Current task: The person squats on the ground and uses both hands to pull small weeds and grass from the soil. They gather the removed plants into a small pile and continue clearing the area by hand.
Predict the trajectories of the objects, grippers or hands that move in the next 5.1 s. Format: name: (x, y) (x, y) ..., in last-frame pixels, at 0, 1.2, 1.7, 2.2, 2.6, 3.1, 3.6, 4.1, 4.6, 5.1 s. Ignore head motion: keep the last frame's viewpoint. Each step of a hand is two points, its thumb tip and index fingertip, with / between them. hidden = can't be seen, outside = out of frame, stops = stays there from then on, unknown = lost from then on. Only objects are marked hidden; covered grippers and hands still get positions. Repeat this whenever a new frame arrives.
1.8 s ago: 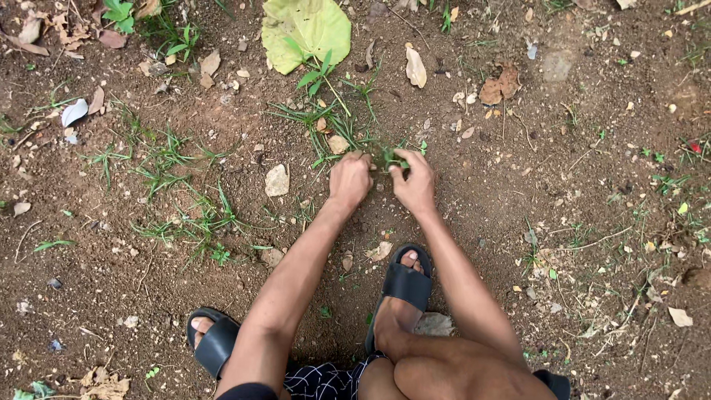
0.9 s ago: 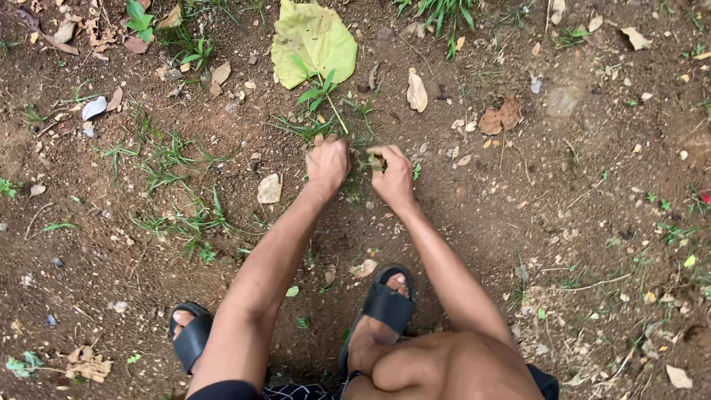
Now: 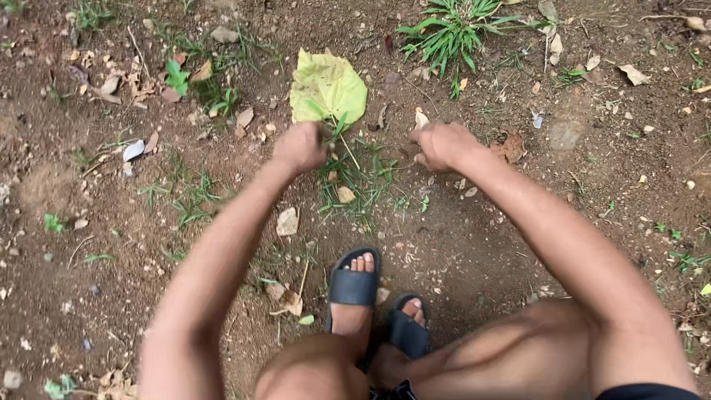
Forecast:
small broad-bladed green weed sprig: (331, 122) (313, 126) (314, 122) (324, 133) (330, 131) (336, 127) stops
bunch of thin grass blades: (361, 187) (361, 187) (361, 187) (361, 187) (361, 187) (361, 187) (336, 176) (334, 181) (338, 184) (329, 177)
left hand: (331, 152)/(332, 143) (317, 141)/(309, 133) (318, 126)/(317, 126) (331, 148)/(319, 126) (344, 139)/(342, 129) (328, 195)/(323, 184) (324, 174)/(309, 169) (313, 180)/(319, 173) (326, 176)/(320, 160) (310, 173)/(301, 167)
right hand: (416, 161)/(414, 143) (367, 152)/(358, 150) (373, 177)/(355, 164) (364, 152)/(362, 154) (368, 154)/(365, 159) (345, 153)/(339, 144) (343, 165)/(344, 170) (345, 180)/(331, 156) (349, 179)/(346, 185) (322, 167)/(322, 153)

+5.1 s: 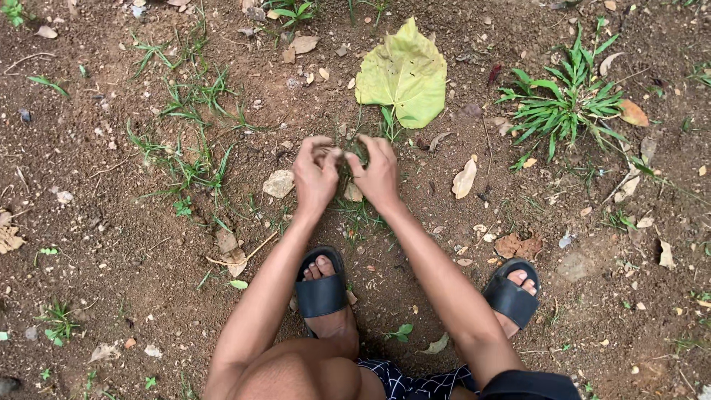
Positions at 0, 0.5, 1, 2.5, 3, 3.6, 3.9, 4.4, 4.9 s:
bunch of thin grass blades: (349, 167) (350, 174) (360, 178) (366, 167) (376, 205) stops
left hand: (334, 152)/(329, 140) (324, 184)/(339, 161) (343, 171)/(346, 175) (342, 163)/(351, 167) (340, 168)/(319, 149) (338, 201)/(333, 190) (339, 189)/(343, 193) (327, 185)/(315, 160) (345, 175)/(356, 192)
right hand: (349, 153)/(358, 139) (354, 166)/(354, 165) (381, 161)/(371, 142) (384, 151)/(377, 147) (369, 149)/(369, 156) (376, 149)/(370, 137) (354, 166)/(341, 157) (352, 160)/(353, 164) (494, 175)/(487, 155)

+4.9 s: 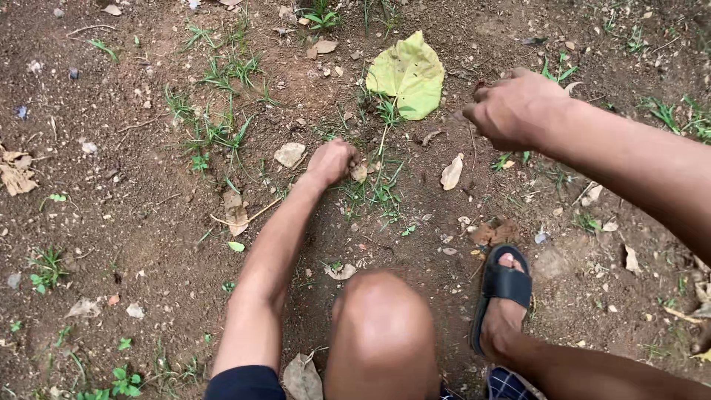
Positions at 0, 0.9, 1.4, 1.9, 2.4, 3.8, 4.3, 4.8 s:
bunch of thin grass blades: (375, 193) (375, 193) (375, 193) (363, 182) (366, 193) stops
left hand: (344, 152)/(353, 169) (329, 176)/(322, 167) (344, 143)/(342, 123) (370, 178)/(364, 166) (334, 205)/(320, 193) (334, 196)/(340, 192) (331, 179)/(315, 165) (327, 180)/(327, 186)
right hand: (473, 124)/(468, 115) (346, 140)/(347, 138) (349, 134)/(350, 134) (378, 115)/(366, 105) (332, 185)/(332, 180) (370, 164)/(365, 170) (343, 179)/(344, 178) (354, 169)/(344, 159)

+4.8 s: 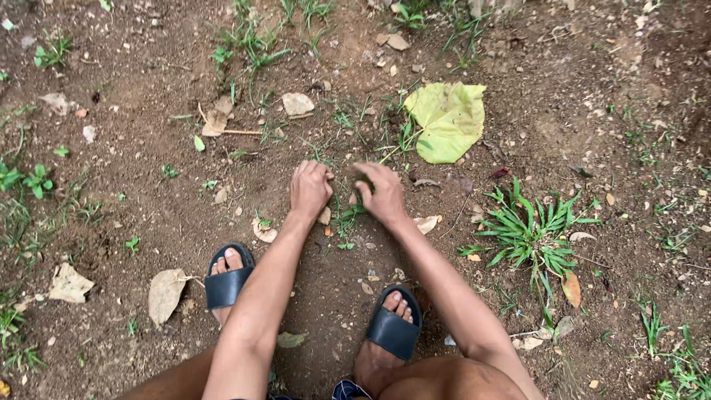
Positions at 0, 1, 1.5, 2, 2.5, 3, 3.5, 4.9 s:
left hand: (330, 173)/(326, 178) (332, 197)/(332, 194) (339, 167)/(335, 171) (475, 172)/(468, 165) (508, 248)/(510, 234) (552, 258)/(559, 250) (571, 237)/(567, 245) (568, 249)/(551, 235)
right hand: (355, 182)/(352, 166) (360, 190)/(352, 193) (377, 183)/(381, 186) (508, 227)/(508, 227) (642, 336)/(638, 333) (574, 284)/(562, 268) (575, 246)/(574, 245) (587, 244)/(582, 245)

